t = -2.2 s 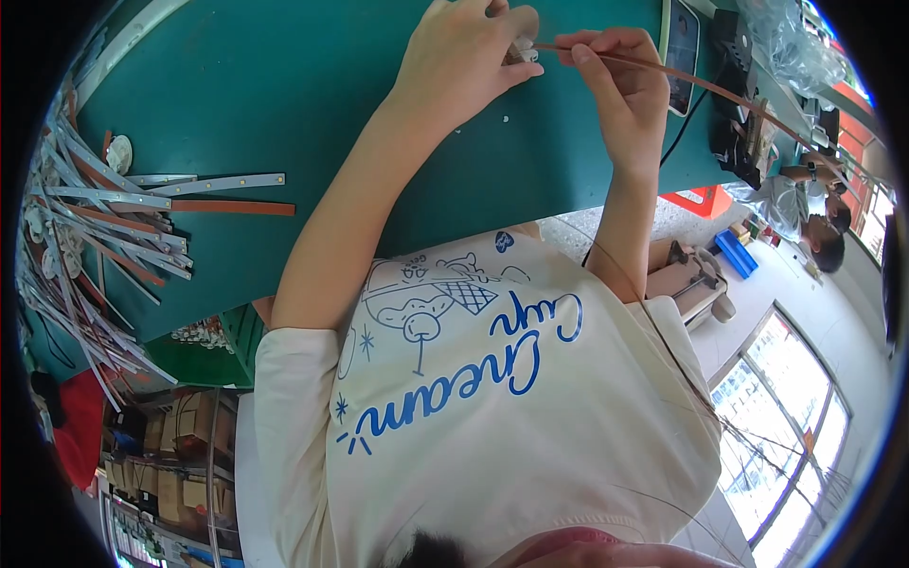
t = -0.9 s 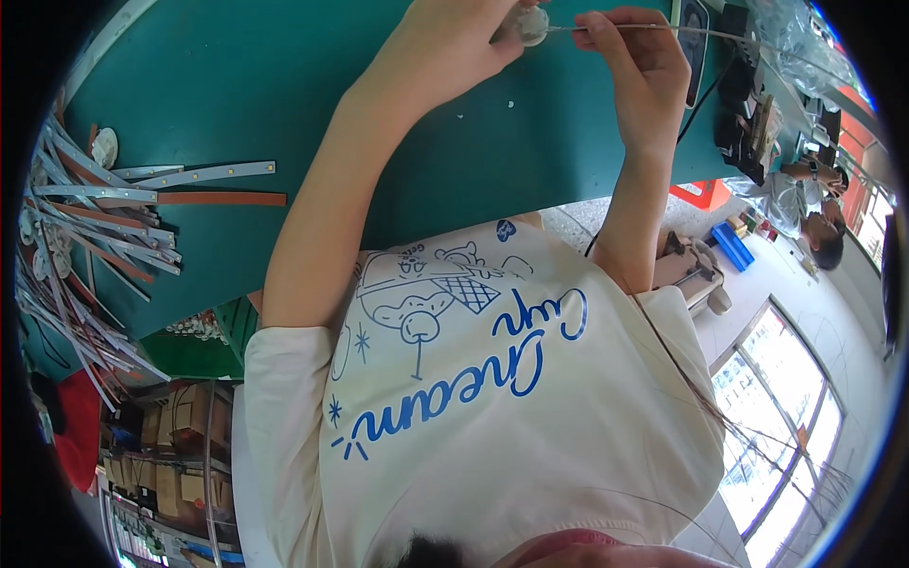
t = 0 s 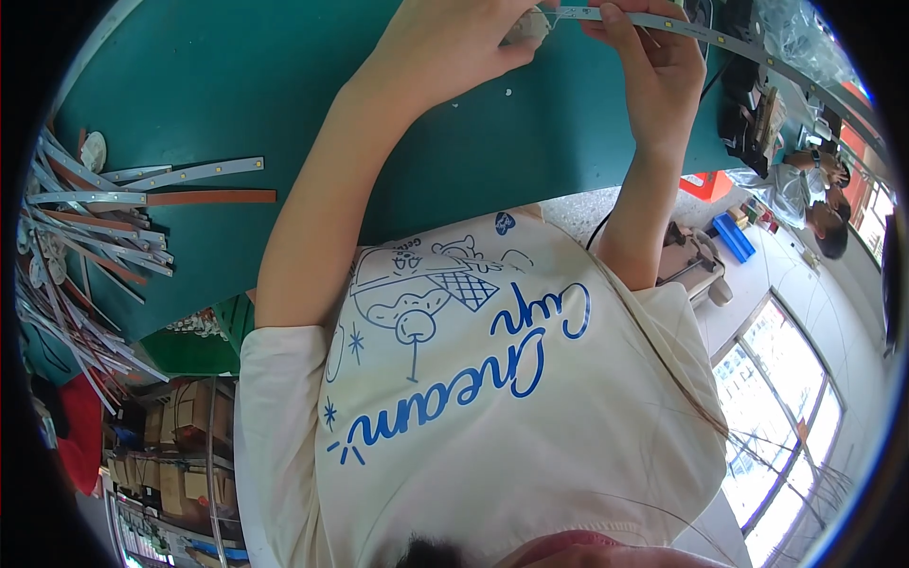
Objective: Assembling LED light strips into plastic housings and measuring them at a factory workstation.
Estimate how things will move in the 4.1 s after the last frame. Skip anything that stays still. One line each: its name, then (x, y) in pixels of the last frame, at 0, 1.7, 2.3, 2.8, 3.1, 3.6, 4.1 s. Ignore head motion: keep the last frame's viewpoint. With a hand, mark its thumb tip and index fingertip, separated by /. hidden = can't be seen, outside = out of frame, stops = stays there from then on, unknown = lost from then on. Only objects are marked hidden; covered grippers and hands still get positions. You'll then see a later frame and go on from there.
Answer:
LED strip with round white housing: (717, 38) (730, 28) (762, 17) (753, 25) (741, 32) (552, 11) outside
left hand: (540, 41)/(537, 10) (545, 20)/outside (534, 32)/(522, 0) (546, 15)/outside (539, 14)/outside (548, 15)/outside (516, 29)/(535, 11)
right hand: (634, 17)/(639, 7) (579, 3)/(592, 1) outside outside outside outside outside

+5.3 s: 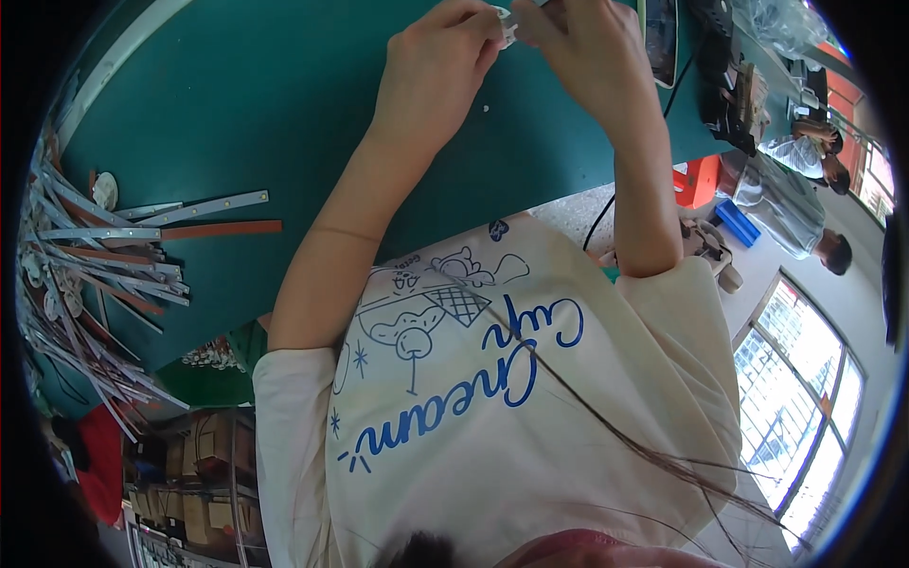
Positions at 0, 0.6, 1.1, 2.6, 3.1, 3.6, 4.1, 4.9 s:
LED strip with round white housing: (508, 28) (688, 29) (690, 14) hidden hidden hidden hidden hidden
LED strip with round white housing: hidden hidden hidden hidden hidden hidden (151, 215) (636, 38)
left hand: (509, 35)/(506, 17) (503, 33)/(501, 19) (502, 29)/(483, 15) unknown
right hand: outside (543, 18)/(555, 24) (537, 9)/(553, 15) (503, 14)/outside (472, 47)/(463, 21) (477, 68)/(469, 45) (428, 79)/(424, 27) (585, 16)/(552, 13)

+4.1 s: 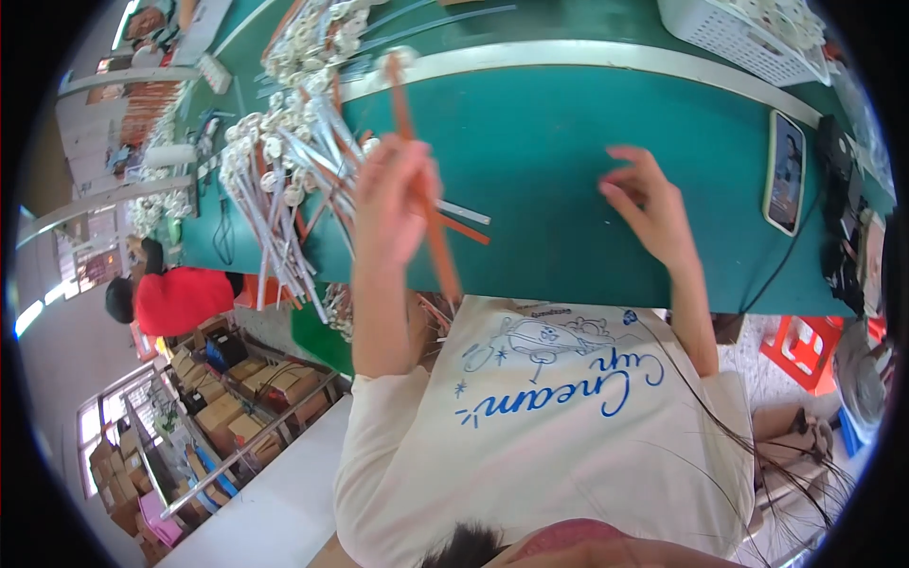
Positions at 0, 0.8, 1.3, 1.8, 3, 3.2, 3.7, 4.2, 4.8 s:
LED strip with round white housing: (422, 182) (748, 176) (757, 156) (752, 164) (753, 192) (754, 209) (767, 185) (764, 177) (775, 160)
left hand: (407, 146)/(411, 151) (616, 164)/(635, 144) (636, 172)/(638, 142) (638, 173)/(637, 136) (650, 188)/(653, 164) (649, 184)/(652, 160) (651, 183)/(646, 146) (649, 185)/(645, 144) (653, 180)/(653, 135)
right hand: (607, 188)/(610, 150) (712, 156)/(694, 153) (686, 150)/(679, 143) (689, 151)/(678, 144) (684, 167)/(698, 166) (684, 172)/(701, 174) (679, 169)/(697, 170) (663, 161)/(677, 165) (660, 155)/(670, 156)

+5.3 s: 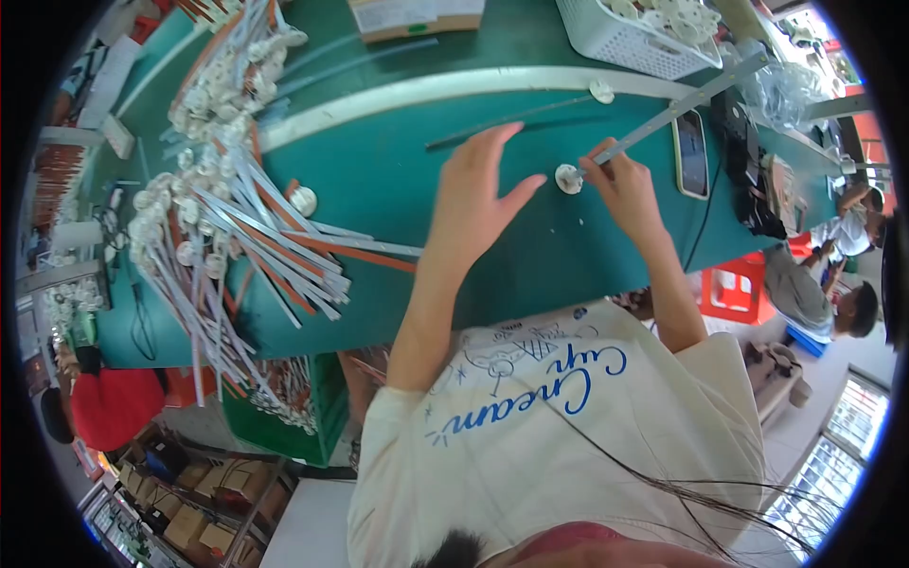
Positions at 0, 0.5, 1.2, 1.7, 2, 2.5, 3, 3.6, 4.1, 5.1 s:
LED strip with round white housing: hidden hidden (267, 225) (599, 114) (692, 144) (705, 144) (686, 151) (691, 172) (700, 168) (711, 151)
left hand: (532, 184)/(513, 129) (392, 244)/(397, 231) (229, 189)/(228, 195) (572, 109)/(563, 101) (566, 156)/(562, 139) (587, 187)/(585, 163) (588, 201)/(590, 171) (592, 205)/(587, 177) (592, 202)/(585, 176) (578, 197)/(578, 176)
right hand: (590, 155)/(596, 155) outside (457, 224)/(441, 204) (583, 99)/(561, 79) (671, 135)/(633, 133) (632, 157)/(626, 148) (620, 170)/(617, 162) (615, 178)/(618, 173) (607, 187)/(614, 182) (584, 184)/(593, 174)

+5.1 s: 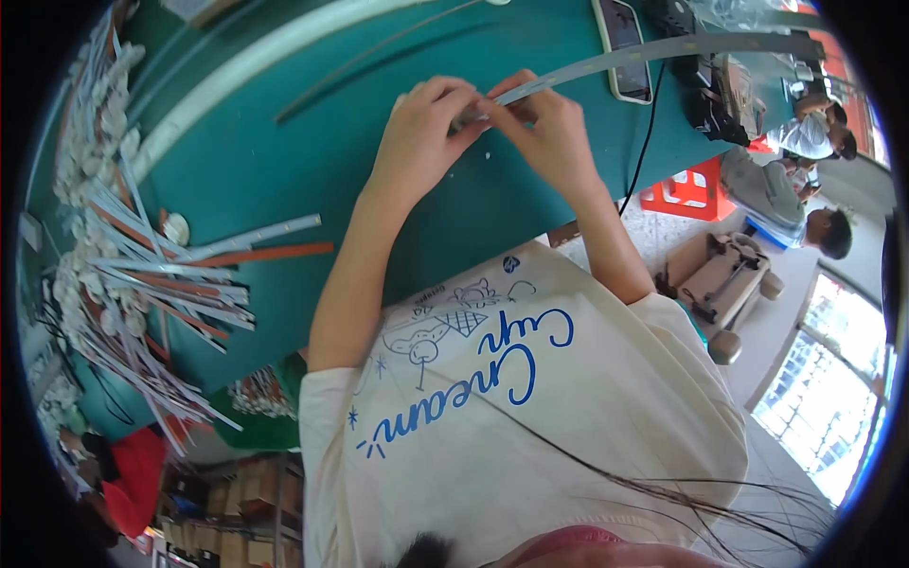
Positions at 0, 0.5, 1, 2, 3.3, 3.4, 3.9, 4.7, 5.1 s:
LED strip with round white housing: (372, 50) (372, 50) (372, 50) (372, 50) (597, 38) (600, 39) (611, 9) (592, 0) hidden
LED strip with round white housing: (241, 240) (241, 240) (241, 240) (227, 218) (230, 197) stops
right hand: (484, 109)/(495, 94) (463, 101)/(470, 78) (464, 109)/(467, 89) (476, 80)/(475, 56) (495, 53)/(479, 59) (481, 63)/(475, 61) (474, 71)/(476, 65) (460, 72)/(460, 56) (462, 70)/(469, 42)

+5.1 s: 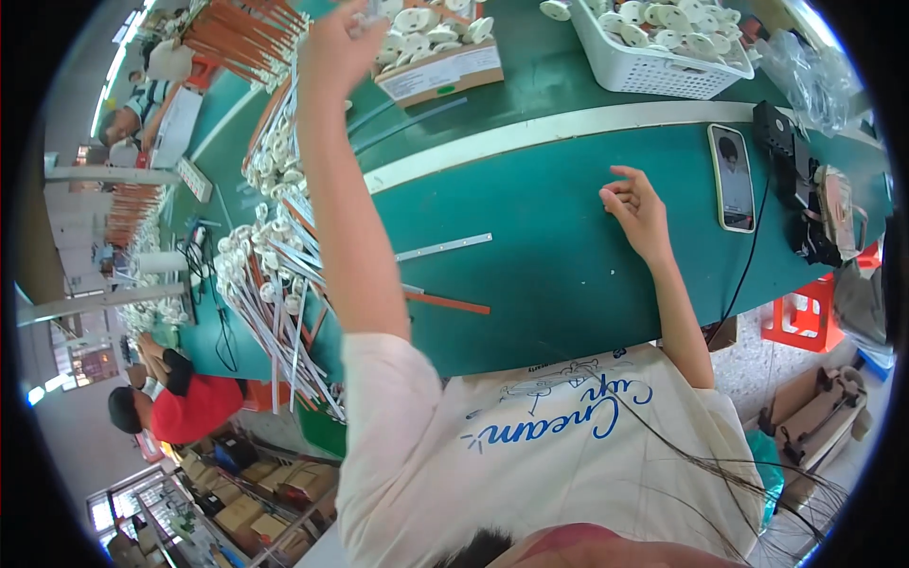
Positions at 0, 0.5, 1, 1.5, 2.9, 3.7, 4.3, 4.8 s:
LED strip with round white housing: (423, 251) (423, 251) (414, 239) (512, 97) (696, 200) (696, 223) (691, 200) (680, 177)
bunch of LED strips with housings: (305, 253) (305, 253) (333, 269) (350, 226) stops
left hand: (398, 20)/(376, 4) (355, 62)/(346, 50) (365, 256)/(364, 242) (515, 127)/(502, 102) (609, 249)/(602, 229) (615, 237)/(604, 217) stops
right hand: (605, 193)/(612, 169) (587, 193)/(588, 172) (497, 221)/(492, 216) (502, 168)/(493, 145) (650, 217)/(644, 210) (635, 228)/(639, 217) (625, 223)/(634, 216) (620, 217)/(628, 211)

